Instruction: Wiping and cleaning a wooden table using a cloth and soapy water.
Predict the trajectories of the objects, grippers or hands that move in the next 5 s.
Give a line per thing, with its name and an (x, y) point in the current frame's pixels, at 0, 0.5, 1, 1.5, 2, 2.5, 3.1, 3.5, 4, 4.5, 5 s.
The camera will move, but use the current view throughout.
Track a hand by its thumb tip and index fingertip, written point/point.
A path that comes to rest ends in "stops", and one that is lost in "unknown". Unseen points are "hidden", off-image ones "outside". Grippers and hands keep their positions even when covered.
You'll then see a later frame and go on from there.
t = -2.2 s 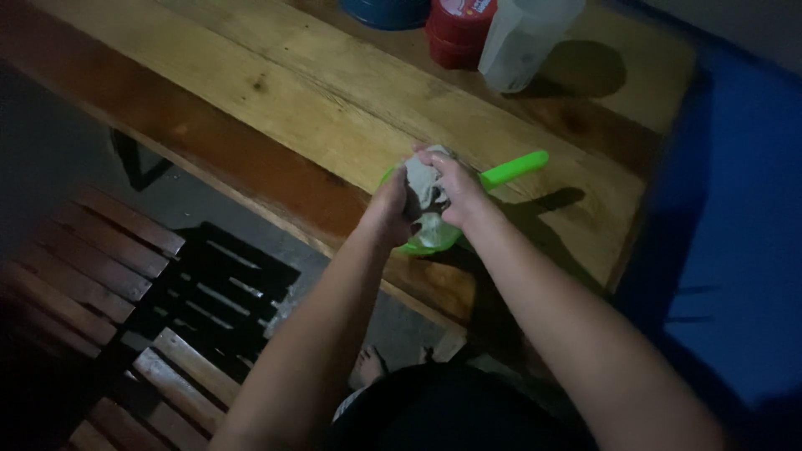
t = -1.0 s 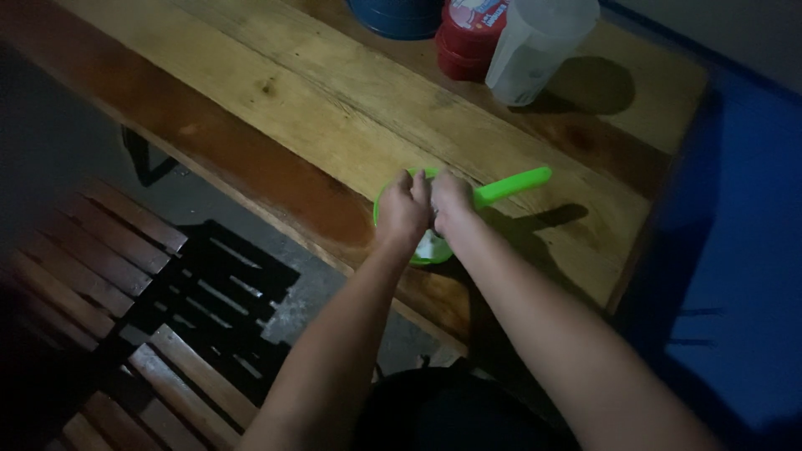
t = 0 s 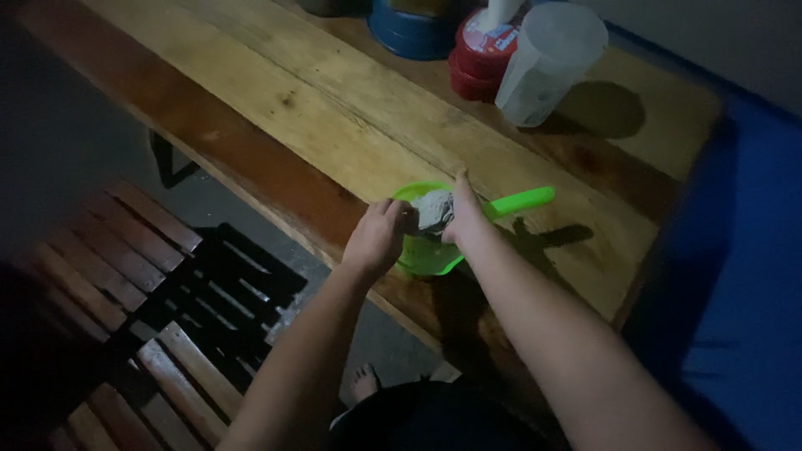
light gray cloth: (431, 212) (437, 201) (504, 175) (490, 168) (398, 231) (359, 262) (348, 259) (361, 228) (400, 202) (370, 194) (295, 205)
green plastic water dipper: (429, 234) (435, 239) (484, 210) (512, 201) stops
left hand: (402, 223)/(406, 209) (400, 220)/(410, 202) (415, 217)/(423, 190) (366, 241)/(368, 210) (295, 290)/(290, 264) (277, 305)/(273, 278) (275, 319)/(276, 288) (267, 311)/(266, 278) (249, 291)/(248, 259) (232, 267)/(234, 241) (229, 242)/(230, 216)
right hand: (463, 166)/(428, 193) (427, 218)/(433, 200) (529, 183)/(509, 168) (528, 143)/(504, 146) (400, 254)/(399, 222) (363, 273)/(363, 256) (362, 276)/(350, 256) (373, 251)/(360, 223) (387, 221)/(397, 198) (356, 197)/(368, 209) (305, 210)/(296, 198)

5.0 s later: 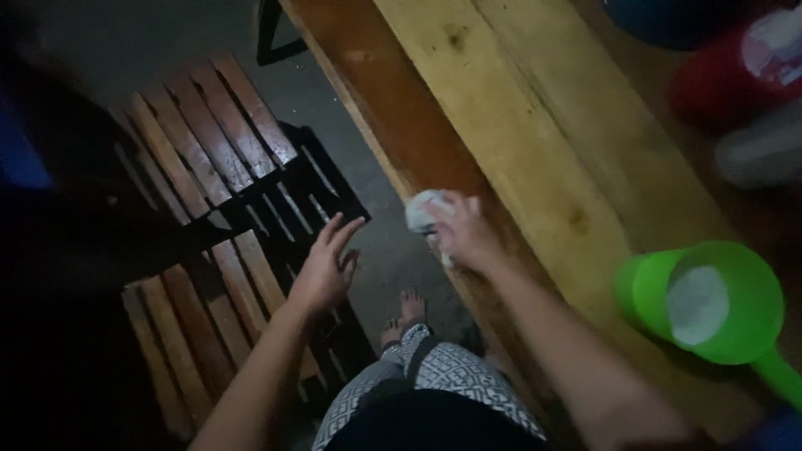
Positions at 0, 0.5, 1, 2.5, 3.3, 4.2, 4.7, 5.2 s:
light gray cloth: (430, 213) (424, 167) (527, 118) (388, 70) (334, 56) (479, 11) outside outside
left hand: (358, 256)/(364, 219) (361, 224)/(368, 190) (343, 188)/(352, 154) (248, 90)/(258, 49) (289, 64)/(295, 30) (372, 22)/outside (359, 21)/outside (323, 29)/outside
right hand: (441, 224)/(434, 204) (425, 186)/(434, 164) (497, 136)/(519, 113) (385, 82)/(410, 79) (339, 74)/(340, 53) (472, 15)/(486, 6) outside outside

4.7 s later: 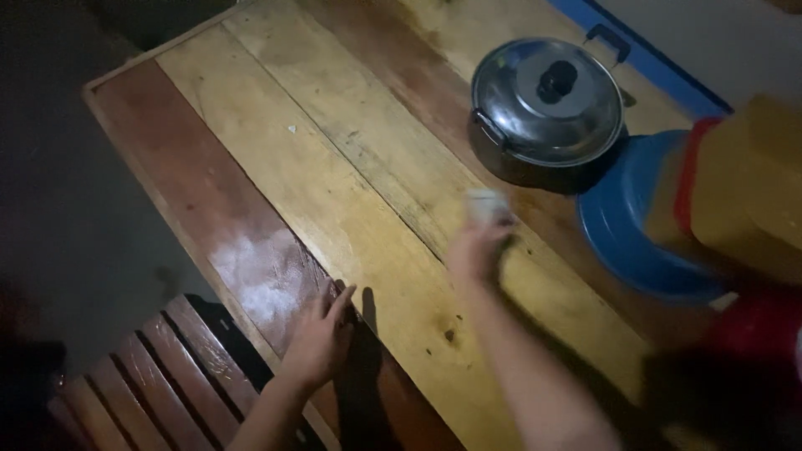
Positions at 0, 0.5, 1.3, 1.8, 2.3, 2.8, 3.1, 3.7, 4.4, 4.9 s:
light gray cloth: (487, 209) (492, 218) (423, 302) (332, 380) (362, 348) (403, 353) (398, 369) (399, 382) (435, 424) (431, 372)
left hand: (350, 333)/(355, 283) (307, 349)/(307, 309) (239, 427)/(234, 381) (269, 413)/(272, 369) (346, 342)/(350, 312) (372, 348)/(367, 301) (377, 342)/(384, 321) (378, 333)/(387, 326) (420, 385)/(419, 368) (383, 359)/(393, 346)
right hand: (467, 227)/(501, 204) (465, 243)/(469, 218) (404, 319)/(417, 297) (350, 402)/(341, 364) (367, 392)/(390, 320) (427, 348)/(433, 311) (418, 372)/(423, 333) (420, 368)/(455, 375) (429, 403)/(438, 359) (480, 364)/(482, 366)

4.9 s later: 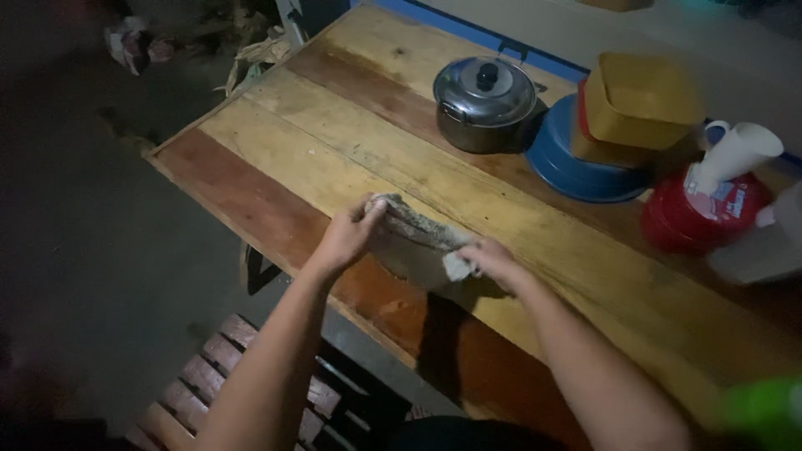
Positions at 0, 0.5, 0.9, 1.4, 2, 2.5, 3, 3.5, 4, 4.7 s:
light gray cloth: (421, 244) (440, 279) (428, 273) (416, 262) (429, 241) (416, 275) (408, 267) (397, 275) (380, 265) (395, 269)
left hand: (385, 202)/(391, 208) (411, 252)/(412, 268) (370, 227)/(367, 208) (385, 240)/(349, 187) (365, 216)/(373, 204) (362, 293)/(373, 288) (361, 260)/(357, 242) (332, 295)/(325, 285) (332, 292)/(331, 281) (356, 201)/(358, 164)
right hand: (458, 254)/(461, 258) (451, 254)/(450, 240) (464, 268)/(466, 251) (478, 228)/(472, 185) (480, 220)/(476, 213) (476, 295)/(468, 285) (460, 266)/(469, 239) (428, 269)/(440, 262) (379, 303)/(371, 275) (467, 156)/(475, 160)

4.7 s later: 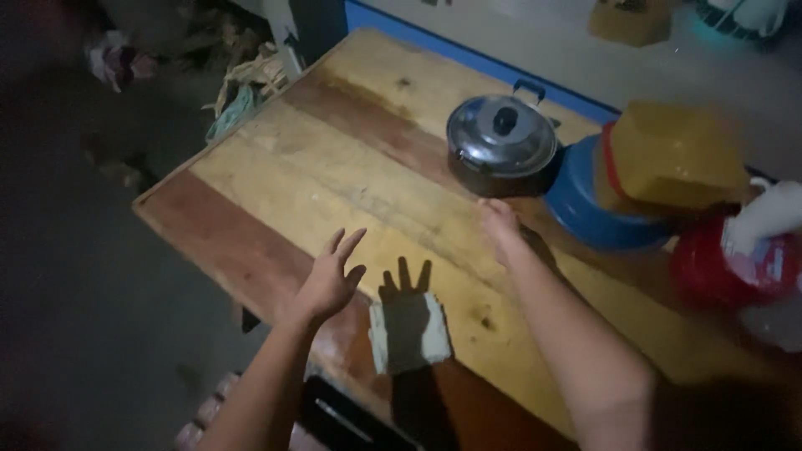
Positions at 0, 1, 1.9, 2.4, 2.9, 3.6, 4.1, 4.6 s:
light gray cloth: (409, 332) (409, 332) (409, 332) (409, 332) (409, 332) (406, 336) (425, 281) (431, 256)
steel pot with lid: (503, 145) (498, 159) (533, 238) (614, 297) (648, 307) (627, 319) stops
left hand: (361, 271)/(362, 229) (412, 251)/(402, 213) (452, 292)/(446, 250) (497, 325)/(499, 281) (488, 330)/(502, 289) (389, 327)/(396, 293) (352, 334)/(359, 304) (371, 304)/(372, 266)
right hand: (479, 202)/(485, 204) (482, 191)/(471, 197) (549, 275)/(528, 279) (604, 336)/(583, 330) (602, 302)/(588, 289) (413, 344)/(415, 314) (434, 311)/(409, 288) (418, 279)/(426, 262)

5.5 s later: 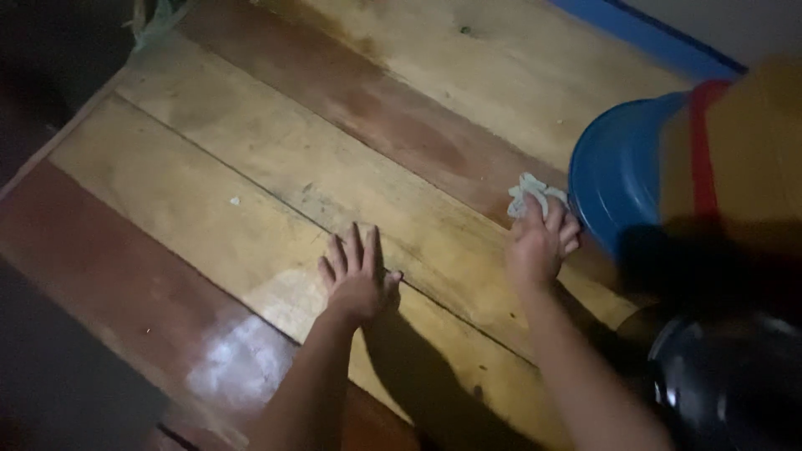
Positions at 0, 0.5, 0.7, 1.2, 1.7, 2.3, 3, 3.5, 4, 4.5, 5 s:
light gray cloth: (535, 199) (532, 128) (468, 161) (525, 142) (541, 146) (470, 124) (485, 127) (442, 156) (333, 222) (268, 225) (290, 229)
left hand: (400, 275)/(372, 228) (396, 268)/(369, 221) (397, 267)/(369, 221) (398, 267)/(371, 220) (399, 265)/(372, 217) (396, 266)/(370, 216) (400, 266)/(360, 216) (329, 274)/(298, 238) (295, 283)/(274, 256) (289, 289)/(271, 260) (288, 290)/(265, 262)
right hand: (522, 223)/(526, 196) (516, 152)/(523, 126) (457, 197)/(458, 177) (504, 176)/(509, 147) (528, 173)/(531, 149) (480, 153)/(471, 144) (474, 163)/(467, 145) (452, 184)/(450, 181) (369, 234)/(361, 235) (317, 237)/(309, 238) (330, 253)/(330, 239)

